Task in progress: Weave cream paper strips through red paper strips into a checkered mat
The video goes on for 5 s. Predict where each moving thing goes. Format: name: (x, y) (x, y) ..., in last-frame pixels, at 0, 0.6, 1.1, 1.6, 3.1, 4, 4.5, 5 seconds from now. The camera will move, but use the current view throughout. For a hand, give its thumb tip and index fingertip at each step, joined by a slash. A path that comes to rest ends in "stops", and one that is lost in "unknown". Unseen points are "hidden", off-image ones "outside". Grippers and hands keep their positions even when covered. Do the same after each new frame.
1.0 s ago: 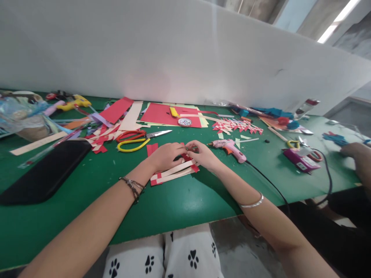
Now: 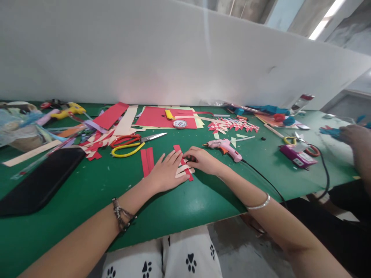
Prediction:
left hand: (188, 175)/(181, 155) (189, 175)/(183, 156) (189, 175)/(183, 156) (187, 175)/(185, 156) (187, 176)/(184, 155) (183, 177)/(183, 160) (182, 178)/(180, 160) (179, 179)/(176, 160)
right hand: (188, 164)/(182, 160) (186, 161)/(184, 161) (188, 156)/(182, 155) (187, 159)/(183, 162) (189, 161)/(183, 162) (187, 161)/(183, 163) (186, 165)/(179, 163) (184, 172)/(179, 164)

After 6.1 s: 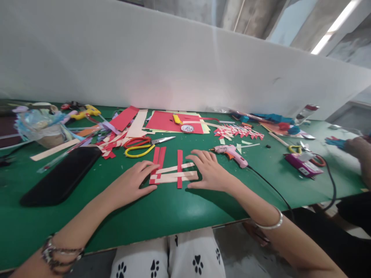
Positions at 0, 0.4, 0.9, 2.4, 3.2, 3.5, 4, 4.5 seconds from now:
left hand: (156, 185)/(159, 168) (159, 184)/(162, 175) (159, 183)/(162, 173) (163, 199)/(168, 172) (162, 200)/(168, 173) (162, 201)/(168, 177) (158, 183)/(160, 163) (155, 181)/(157, 166)
right hand: (189, 187)/(187, 159) (179, 193)/(178, 171) (169, 196)/(173, 173) (178, 172)/(175, 167) (178, 169)/(174, 163) (175, 172)/(172, 167) (179, 165)/(174, 167) (180, 169)/(174, 168)

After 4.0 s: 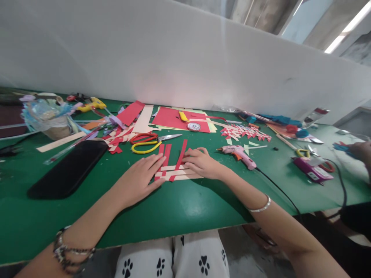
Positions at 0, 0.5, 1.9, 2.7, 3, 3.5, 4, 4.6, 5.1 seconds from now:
left hand: (166, 180)/(167, 160) (163, 178)/(164, 163) (161, 182)/(163, 171) (163, 182)/(166, 172) (164, 182)/(166, 171) (163, 181)/(166, 173) (169, 190)/(168, 177) (172, 187)/(171, 179) (170, 186)/(170, 178)
right hand: (187, 163)/(182, 164) (188, 167)/(181, 166) (168, 188)/(166, 169) (168, 188)/(169, 169) (170, 184)/(169, 167) (173, 186)/(174, 172) (181, 188)/(179, 174) (172, 186)/(174, 178) (173, 187)/(173, 179)

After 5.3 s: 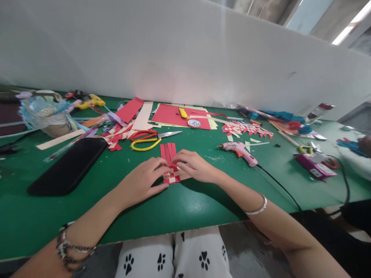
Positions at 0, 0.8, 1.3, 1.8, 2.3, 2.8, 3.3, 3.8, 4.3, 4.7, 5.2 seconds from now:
left hand: (169, 184)/(171, 175) (170, 196)/(177, 183) unknown
right hand: (177, 164)/(172, 165) (170, 144)/(164, 142) (171, 146)/(176, 148) (172, 146)/(173, 147) (172, 145)/(168, 142) (170, 145)/(166, 145) (176, 144)/(172, 144) (176, 187)/(171, 168) (174, 184)/(172, 171) (177, 185)/(173, 170) (179, 185)/(175, 171)

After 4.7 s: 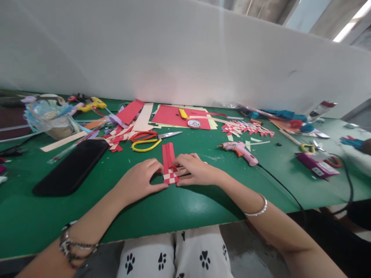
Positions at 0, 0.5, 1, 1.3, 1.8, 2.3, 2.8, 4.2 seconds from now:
left hand: (168, 185)/(162, 176) (169, 184)/(160, 176) (169, 184)/(162, 174) (169, 183)/(164, 176) (169, 184)/(164, 175) (171, 182)/(173, 174) (170, 182)/(170, 174) (170, 184)/(174, 180)
right hand: (177, 185)/(174, 170) (179, 185)/(176, 171) (180, 184)/(173, 168) (180, 182)/(176, 171) (179, 181)/(176, 171) (175, 186)/(171, 169) (172, 186)/(171, 170) (187, 167)/(186, 168)

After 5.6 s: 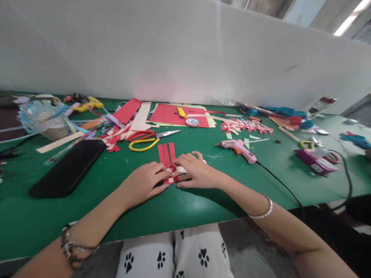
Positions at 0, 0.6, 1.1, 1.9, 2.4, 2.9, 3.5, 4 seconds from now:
left hand: (169, 183)/(172, 178) (170, 183)/(176, 176) (171, 183)/(177, 177) (170, 183)/(177, 179) (167, 185)/(174, 186) (172, 181)/(172, 172) (171, 182)/(172, 178) (157, 190)/(168, 186)
right hand: (177, 186)/(174, 168) (179, 178)/(174, 168) (179, 182)/(173, 172) (185, 183)/(181, 177) (184, 179)/(183, 180) (185, 180)/(184, 181) (185, 180)/(184, 181) (175, 181)/(182, 178)

